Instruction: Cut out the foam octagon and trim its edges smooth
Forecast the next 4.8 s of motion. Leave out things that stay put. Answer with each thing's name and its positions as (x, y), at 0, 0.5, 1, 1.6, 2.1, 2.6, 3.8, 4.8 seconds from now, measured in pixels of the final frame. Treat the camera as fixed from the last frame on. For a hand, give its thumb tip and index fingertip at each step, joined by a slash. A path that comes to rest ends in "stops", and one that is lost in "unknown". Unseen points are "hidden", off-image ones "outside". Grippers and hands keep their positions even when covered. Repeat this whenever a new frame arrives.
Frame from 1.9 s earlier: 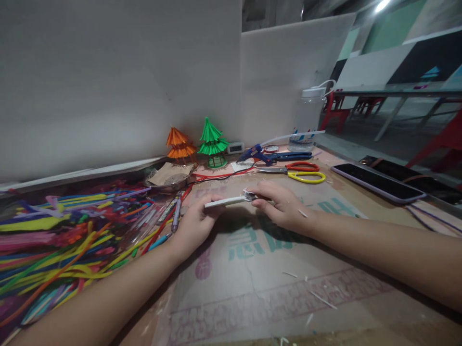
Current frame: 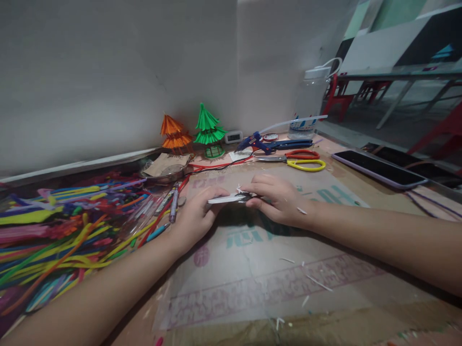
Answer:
small pink-handled snips: (247, 197) (247, 197) (247, 194) (244, 197) (243, 201) (251, 183) (246, 194) (246, 193)
right hand: (247, 203)/(238, 193) (247, 203)/(239, 197) (248, 199)/(243, 196) (247, 202)/(241, 197) (246, 205)/(240, 201) (250, 192)/(245, 187) (246, 199)/(238, 194) (246, 199)/(238, 194)

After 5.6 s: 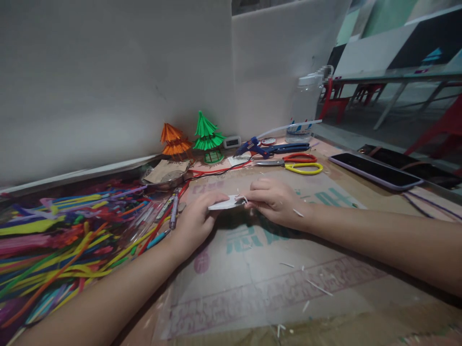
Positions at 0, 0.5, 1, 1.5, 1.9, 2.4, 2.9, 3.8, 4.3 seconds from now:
green and white foam octagon: (226, 204) (226, 202) (227, 206) (226, 197) (227, 197) (227, 200) (219, 195) (214, 193) (213, 192)
small pink-handled snips: (243, 201) (244, 198) (242, 203) (253, 184) (252, 185) (250, 192) (257, 186) (296, 176) (296, 176)
left hand: (218, 206)/(228, 202) (218, 205)/(227, 200) (218, 209)/(230, 204) (223, 202)/(226, 195) (218, 202)/(224, 196) (219, 205)/(225, 198) (209, 186)/(210, 185) stops
right hand: (245, 204)/(239, 204) (244, 204)/(237, 198) (244, 207)/(236, 204) (248, 193)/(243, 186) (249, 196)/(244, 187) (250, 197)/(245, 195) (256, 190)/(260, 200) (245, 195)/(240, 180) (325, 203)/(306, 193)

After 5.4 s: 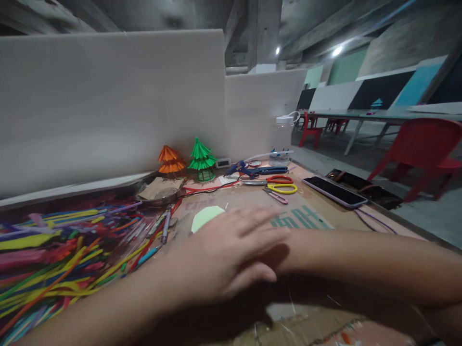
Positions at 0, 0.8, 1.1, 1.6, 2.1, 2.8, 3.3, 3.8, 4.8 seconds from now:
green and white foam octagon: (206, 218) (215, 222) (192, 205) (196, 202) (213, 213) (215, 217) (213, 213) (214, 215) (214, 218)
small pink-handled snips: (275, 195) (275, 195) (275, 195) (275, 195) (267, 189) (237, 209) (235, 200) (233, 204) (233, 207)
left hand: (267, 276)/(283, 240) (219, 235)/(213, 204) (193, 196)/(191, 195) (198, 203)/(193, 199) (206, 218)/(207, 212) (211, 223)/(214, 216) (210, 220)/(213, 212) (209, 222)/(213, 218) (210, 225)/(216, 219)
right hand: (231, 249)/(229, 260) outside (237, 212)/(231, 200) (237, 215)/(239, 227) (278, 195)/(272, 193) (230, 213)/(225, 215) (236, 204)/(229, 198) (233, 210)/(230, 206) (233, 211)/(232, 211)

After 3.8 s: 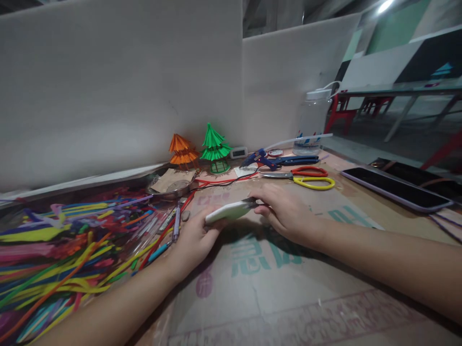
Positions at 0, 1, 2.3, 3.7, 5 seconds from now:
small pink-handled snips: (254, 202) (254, 206) (250, 215) (248, 221) (258, 206)
right hand: (254, 208)/(249, 202) (253, 209)/(251, 208) (252, 217)/(248, 216) (251, 226)/(243, 219) (256, 213)/(248, 201)

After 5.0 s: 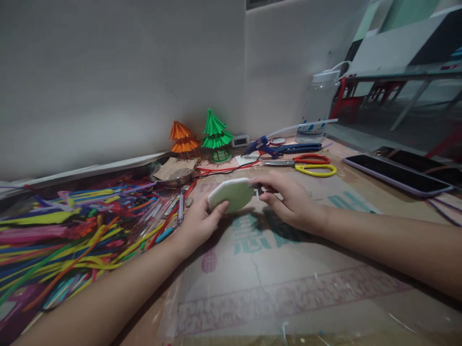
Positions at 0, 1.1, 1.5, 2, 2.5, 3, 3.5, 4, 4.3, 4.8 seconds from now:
green and white foam octagon: (231, 195) (234, 204) (234, 206) (232, 201) (231, 198) (231, 198) (232, 200) (231, 199) (233, 200) (234, 203)
small pink-handled snips: (261, 189) (251, 199) (250, 201) (252, 197) (257, 190) (254, 193) (254, 193) (257, 188) (253, 194) (250, 200)
left hand: (227, 202)/(229, 193) (229, 212)/(238, 208) (229, 212)/(238, 208) (227, 207)/(233, 204) (222, 202)/(224, 198) (221, 203)/(224, 201) (222, 205)/(225, 202) (221, 203)/(223, 199) (225, 206)/(226, 204) (228, 209)/(229, 208)
right hand: (258, 197)/(250, 185) (255, 205)/(241, 192) (256, 204)/(243, 196) (256, 203)/(244, 191) (255, 195)/(245, 186) (255, 198)/(244, 189) (256, 197)/(245, 190) (257, 193)/(246, 186) (255, 201)/(243, 190) (254, 203)/(243, 196)

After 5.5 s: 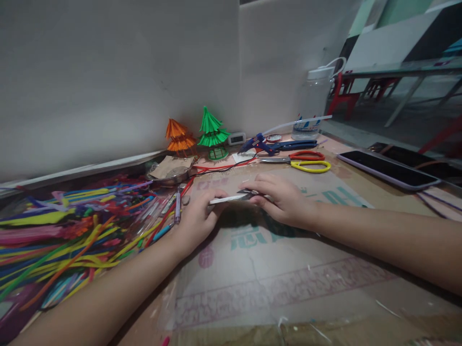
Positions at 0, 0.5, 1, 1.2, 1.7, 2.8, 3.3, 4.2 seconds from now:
small pink-handled snips: (248, 194) (244, 200) (244, 200) (245, 198) (249, 194) (246, 197) (244, 202) (243, 205)
right hand: (250, 199)/(240, 190) (248, 206)/(238, 197) (249, 204)/(239, 198) (249, 200)/(240, 194) (250, 198)/(241, 190) (250, 202)/(240, 195) (249, 208)/(238, 200) (249, 208)/(238, 202)

